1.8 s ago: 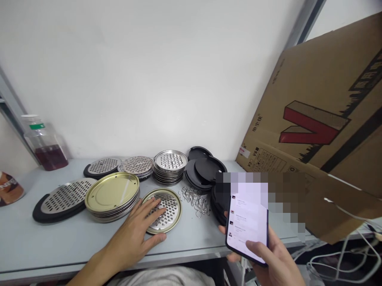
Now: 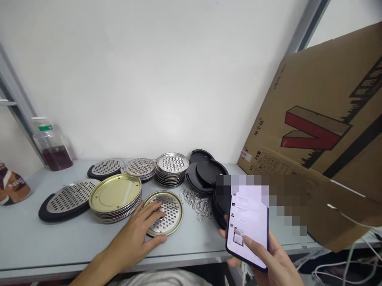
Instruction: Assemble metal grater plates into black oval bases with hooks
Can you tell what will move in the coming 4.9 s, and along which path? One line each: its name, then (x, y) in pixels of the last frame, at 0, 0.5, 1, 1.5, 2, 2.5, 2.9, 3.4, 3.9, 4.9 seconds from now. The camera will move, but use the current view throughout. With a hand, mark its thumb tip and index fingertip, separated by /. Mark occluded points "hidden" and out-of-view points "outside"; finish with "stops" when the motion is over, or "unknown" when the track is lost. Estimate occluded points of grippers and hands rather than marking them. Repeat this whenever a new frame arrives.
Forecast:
black smartphone: (248, 227) (249, 229) (255, 227) (257, 228) (249, 222) (250, 224) (251, 228) (250, 234) (256, 229) (245, 224)
right hand: (242, 229)/(243, 211) (244, 231)/(241, 214) (258, 218)/(243, 212) (255, 220)/(244, 213) (252, 230)/(246, 210) (248, 228)/(246, 211) (263, 217)/(245, 207) (275, 212)/(239, 211) (268, 218)/(247, 208) (259, 214)/(241, 206)

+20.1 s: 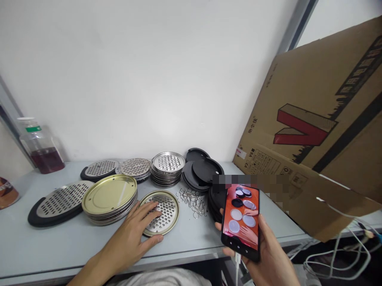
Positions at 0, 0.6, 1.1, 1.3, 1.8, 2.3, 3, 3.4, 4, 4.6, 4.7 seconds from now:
right hand: (250, 212)/(239, 203) (250, 211)/(239, 203) (249, 212)/(238, 203) (250, 211)/(238, 203) (251, 212)/(237, 204) (252, 212)/(248, 219) (249, 213)/(240, 208) (251, 212)/(237, 204) (247, 213)/(235, 206) (233, 229)/(240, 210) (234, 229)/(240, 210)

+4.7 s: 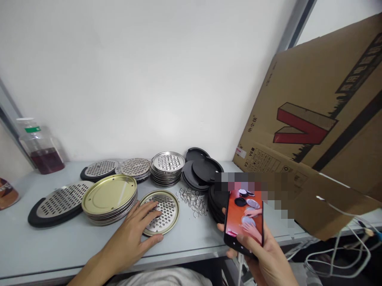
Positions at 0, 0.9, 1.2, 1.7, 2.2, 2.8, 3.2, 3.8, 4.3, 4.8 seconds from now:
right hand: (234, 228)/(240, 209) (239, 224)/(240, 208) (240, 224)/(239, 207) (239, 225)/(238, 208) (237, 226)/(237, 208) (240, 227)/(238, 207) stops

